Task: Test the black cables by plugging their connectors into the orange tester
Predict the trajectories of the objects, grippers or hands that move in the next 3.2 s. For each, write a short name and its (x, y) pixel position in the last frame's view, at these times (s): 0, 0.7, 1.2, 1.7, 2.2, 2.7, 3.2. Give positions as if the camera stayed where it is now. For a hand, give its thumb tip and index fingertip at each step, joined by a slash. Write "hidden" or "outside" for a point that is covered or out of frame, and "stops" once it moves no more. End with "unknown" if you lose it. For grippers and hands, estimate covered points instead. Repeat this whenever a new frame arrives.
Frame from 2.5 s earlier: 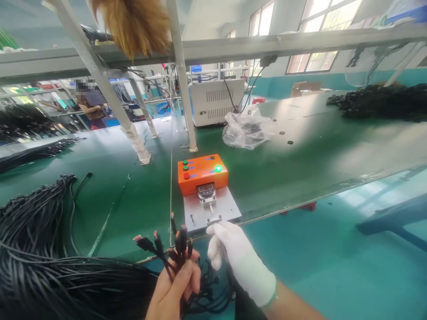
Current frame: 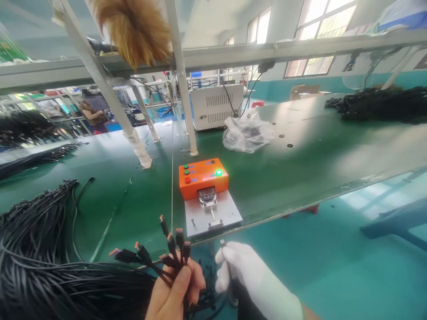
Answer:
small bunch of black cables: (170, 256) (172, 260) (155, 257) (158, 257) (160, 254) (164, 257) (182, 263)
black cable: hidden (223, 241) (225, 240) (219, 238) (219, 236) (219, 236) (229, 271)
left hand: (190, 262)/(195, 270) (196, 256)/(206, 256) (178, 252)/(189, 258) (182, 252)/(193, 262) (184, 253)/(192, 259) (186, 259)/(194, 256) (201, 265)/(211, 276)
right hand: (225, 245)/(218, 262) (220, 237)/(209, 240) (222, 235)/(217, 248) (219, 232)/(213, 241) (217, 228)/(212, 237) (217, 229)/(212, 238) (229, 265)/(241, 283)

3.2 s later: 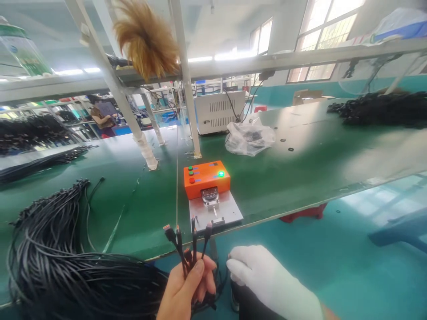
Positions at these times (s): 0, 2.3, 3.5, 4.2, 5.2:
small bunch of black cables: (187, 252) (182, 247) (172, 248) (170, 250) (173, 254)
black cable: hidden (201, 231) (226, 249) (224, 247) hidden
left hand: (205, 254)/(213, 266) (201, 250)/(206, 259) (194, 245)/(203, 259) (187, 247)/(194, 253) (196, 250)/(208, 257)
right hand: (230, 257)/(241, 272) (220, 238)/(225, 249) (220, 226)/(216, 235) (218, 223)/(214, 231) (221, 226)/(220, 237)

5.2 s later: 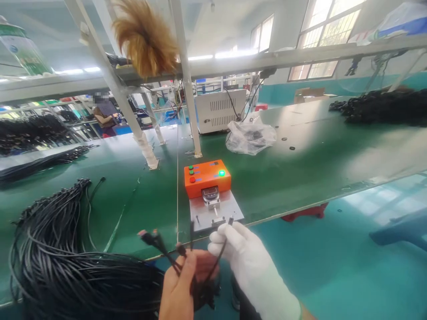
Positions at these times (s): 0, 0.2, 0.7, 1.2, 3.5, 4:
small bunch of black cables: (173, 256) (160, 255) (168, 254) (169, 256) (174, 257) (157, 261)
black cable: hidden hidden hidden hidden (195, 248) (236, 234)
left hand: (196, 252)/(208, 259) (186, 248)/(197, 255) (189, 246)/(199, 251) (191, 249)/(199, 246) (198, 254)/(207, 259) (193, 250)/(206, 249)
right hand: (222, 228)/(221, 238) (219, 234)/(225, 247) (217, 228)/(219, 236) (215, 227)/(219, 236) (227, 249)/(229, 262) (227, 235)/(220, 249)

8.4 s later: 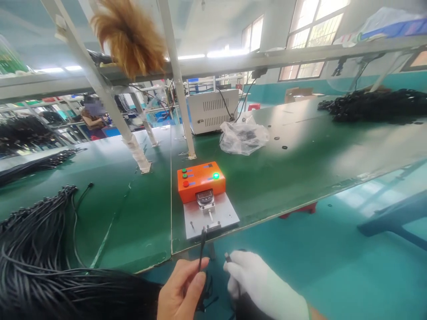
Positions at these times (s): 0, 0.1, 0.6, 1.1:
black cable: hidden (210, 249) (220, 245) (221, 253)
right hand: (226, 256)/(225, 264) (227, 253)/(224, 245) (216, 240)/(219, 257) (214, 235)/(218, 254)

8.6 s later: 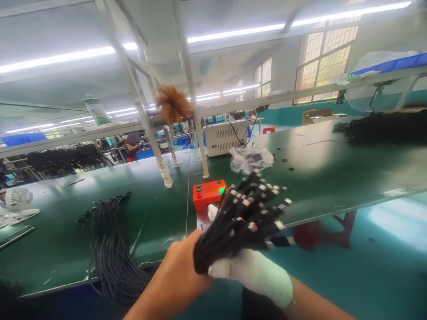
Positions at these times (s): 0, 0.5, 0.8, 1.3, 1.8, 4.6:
large bundle of black cables: (237, 224) (224, 231) (220, 237) (168, 225) (198, 231) hidden
black cable: hidden hidden hidden (231, 237) (229, 234) (224, 251)
left hand: (209, 272)/(217, 252) (221, 278)/(225, 236) (225, 279)/(221, 248) (189, 256)/(190, 250) (208, 269)/(206, 256) unknown

